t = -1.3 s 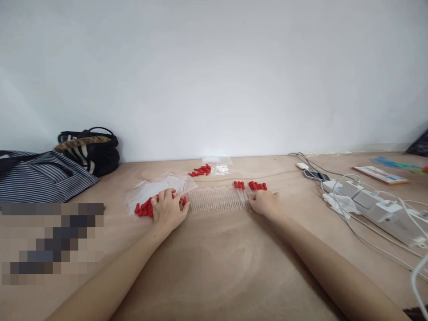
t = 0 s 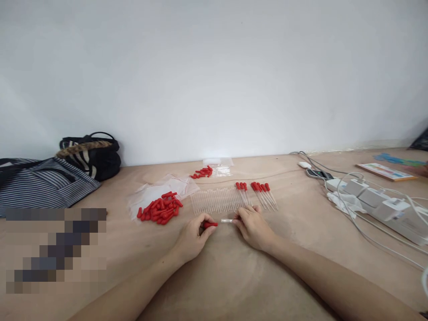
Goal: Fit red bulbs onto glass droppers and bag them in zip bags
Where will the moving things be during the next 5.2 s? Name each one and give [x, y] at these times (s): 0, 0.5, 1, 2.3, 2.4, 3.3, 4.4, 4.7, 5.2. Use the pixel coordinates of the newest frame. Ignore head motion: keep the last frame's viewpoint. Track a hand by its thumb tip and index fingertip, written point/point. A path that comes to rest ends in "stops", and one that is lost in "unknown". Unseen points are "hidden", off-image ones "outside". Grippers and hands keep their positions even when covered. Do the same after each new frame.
red rubber bulb: [210, 225] [209, 220] [208, 225] [209, 227] [207, 226] [250, 187] stops
clear glass dropper tube: [229, 220] [223, 221] [222, 226] [223, 226] [223, 224] [257, 197] hidden hidden [254, 198]
clear glass dropper tube: hidden hidden hidden hidden hidden hidden hidden [249, 200] [232, 222]
left hand: [214, 226]/[214, 227] [213, 224]/[212, 220] [215, 227]/[215, 223] [216, 231]/[215, 223] [215, 229]/[213, 222] [200, 216]/[200, 216] [180, 207]/[183, 202] [180, 206]/[182, 205] [213, 233]/[215, 234]
right hand: [235, 220]/[236, 223] [230, 223]/[224, 224] [229, 229]/[223, 231] [227, 226]/[222, 224] [229, 225]/[226, 223] [258, 195]/[258, 197] [258, 200]/[260, 209] [254, 199]/[254, 204] [242, 227]/[246, 226]

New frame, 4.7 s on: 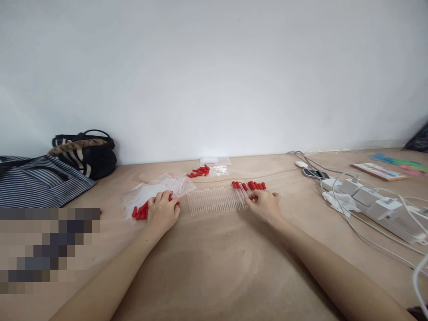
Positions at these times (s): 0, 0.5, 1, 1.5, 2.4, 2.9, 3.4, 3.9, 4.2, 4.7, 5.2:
red rubber bulb: hidden [207, 231] [204, 223] [205, 223] [205, 222] [207, 229] [208, 231] [207, 228] [206, 228] [250, 185] hidden
clear glass dropper tube: [245, 199] [228, 221] [225, 221] [226, 219] [219, 223] [221, 228] [222, 230] [221, 227] [222, 227] [258, 195] hidden
left hand: [176, 205]/[178, 205] [208, 232]/[211, 233] [206, 226]/[209, 226] [208, 226]/[208, 225] [210, 224]/[210, 220] [214, 232]/[216, 227] [215, 234]/[217, 228] [212, 231]/[211, 227] [213, 232]/[210, 232] [189, 215]/[189, 213] [188, 214]/[189, 215]
right hand: [250, 198]/[250, 203] [238, 225]/[242, 225] [229, 218]/[229, 222] [230, 218]/[232, 220] [222, 226]/[219, 228] [226, 228]/[219, 232] [222, 228]/[217, 234] [227, 227]/[226, 229] [226, 227]/[226, 230] [257, 193]/[258, 201] [247, 194]/[251, 199]

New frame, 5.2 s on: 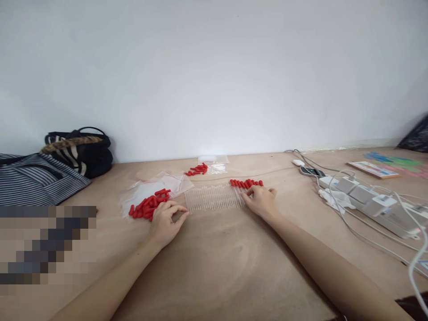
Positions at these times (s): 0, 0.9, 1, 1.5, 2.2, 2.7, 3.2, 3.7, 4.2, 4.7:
red rubber bulb: hidden hidden hidden hidden hidden hidden hidden [164, 209] [181, 208] [199, 225]
clear glass dropper tube: hidden hidden hidden hidden hidden hidden hidden [241, 198] [226, 219] [223, 223]
left hand: [186, 212]/[186, 213] [186, 212]/[186, 214] [186, 212]/[186, 214] [186, 212]/[186, 214] [186, 212]/[186, 214] [185, 212]/[186, 214] [174, 204]/[173, 204] [174, 208]/[170, 207] [181, 209]/[181, 209] [202, 226]/[204, 228]
right hand: [244, 192]/[249, 197] [246, 194]/[250, 202] [247, 193]/[250, 203] [249, 195]/[251, 203] [246, 195]/[248, 198] [248, 192]/[250, 198] [241, 195]/[244, 199] [244, 193]/[246, 201] [236, 218]/[240, 218] [227, 225]/[230, 222]

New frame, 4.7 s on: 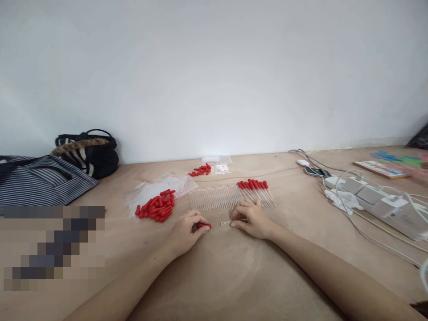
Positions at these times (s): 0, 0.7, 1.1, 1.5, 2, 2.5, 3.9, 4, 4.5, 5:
red rubber bulb: hidden hidden hidden hidden hidden hidden hidden hidden [165, 197] [207, 228]
clear glass dropper tube: hidden hidden hidden hidden hidden hidden hidden hidden [244, 198] [227, 223]
left hand: [207, 226]/[209, 228] [212, 222]/[213, 218] [212, 226]/[214, 223] [215, 229]/[216, 227] [216, 231]/[217, 228] [215, 228]/[215, 225] [174, 203]/[166, 198] [171, 199]/[166, 195] [170, 194]/[171, 195] [209, 230]/[207, 234]
right hand: [232, 225]/[235, 222] [228, 222]/[225, 224] [227, 228]/[226, 231] [229, 229]/[225, 231] [227, 227]/[224, 230] [227, 223]/[226, 223] [248, 198]/[252, 203] [249, 198]/[252, 203] [248, 194]/[248, 196] [237, 220]/[239, 222]

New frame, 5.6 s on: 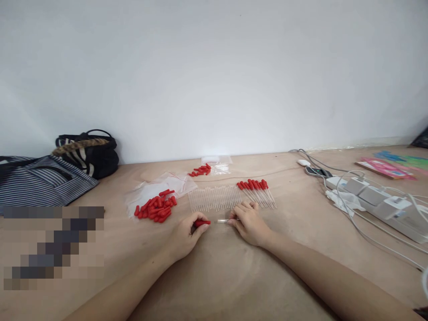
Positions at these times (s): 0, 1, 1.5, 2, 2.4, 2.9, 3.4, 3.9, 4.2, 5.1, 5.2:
red rubber bulb: [203, 223] [204, 227] [206, 230] [206, 228] [227, 191] [263, 184] hidden hidden hidden hidden hidden
clear glass dropper tube: [225, 221] [220, 225] [220, 228] [220, 227] [240, 200] [269, 194] hidden hidden hidden hidden hidden
red rubber bulb: hidden hidden hidden hidden hidden hidden hidden [161, 203] [163, 205] [207, 229] [206, 225]
clear glass dropper tube: hidden hidden hidden hidden hidden hidden hidden hidden [238, 195] [228, 220] [228, 219]
left hand: [207, 224]/[208, 224] [211, 228]/[213, 225] [214, 232]/[216, 229] [214, 229]/[215, 228] [206, 225]/[207, 211] [205, 227]/[208, 226] [206, 227]/[209, 227] [169, 201]/[167, 201] [171, 201]/[166, 206] [210, 230]/[214, 230] [210, 227]/[211, 228]
right hand: [230, 220]/[232, 221] [228, 227]/[220, 230] [227, 228]/[221, 231] [225, 227]/[219, 229] [241, 200]/[240, 204] [263, 189]/[263, 193] [253, 194]/[254, 197] [240, 194]/[244, 199] [239, 190]/[243, 200] [234, 221]/[237, 222] [234, 218]/[236, 220]

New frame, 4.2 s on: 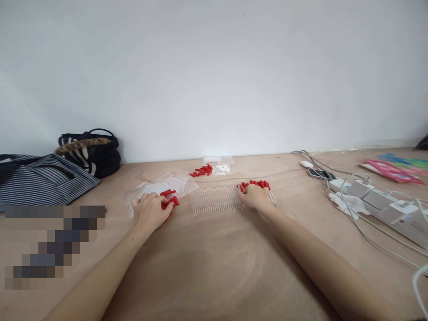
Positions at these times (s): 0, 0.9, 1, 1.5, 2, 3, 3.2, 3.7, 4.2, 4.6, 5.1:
red rubber bulb: [165, 205] [209, 231] [208, 227] [208, 220] [207, 224] [208, 229] [207, 231] [220, 207] [245, 188] [243, 185] hidden
clear glass dropper tube: [239, 196] [230, 221] [229, 220] [223, 221] [222, 224] [222, 227] [222, 229] [233, 212] [251, 197] [249, 195] hidden
left hand: [173, 202]/[168, 206] [212, 232]/[215, 231] [211, 228]/[213, 229] [211, 223]/[211, 221] [214, 228]/[213, 225] [219, 232]/[215, 229] [219, 233]/[216, 231] [209, 225]/[204, 206] [202, 218]/[202, 215] [202, 218]/[202, 219] [181, 202]/[174, 202]
right hand: [241, 191]/[245, 201] [236, 222]/[239, 224] [236, 219]/[238, 222] [230, 222]/[224, 224] [231, 226]/[223, 227] [229, 228]/[221, 228] [230, 228]/[219, 229] [236, 212]/[235, 216] [250, 196]/[250, 201] [244, 190]/[248, 194] [245, 198]/[248, 202]

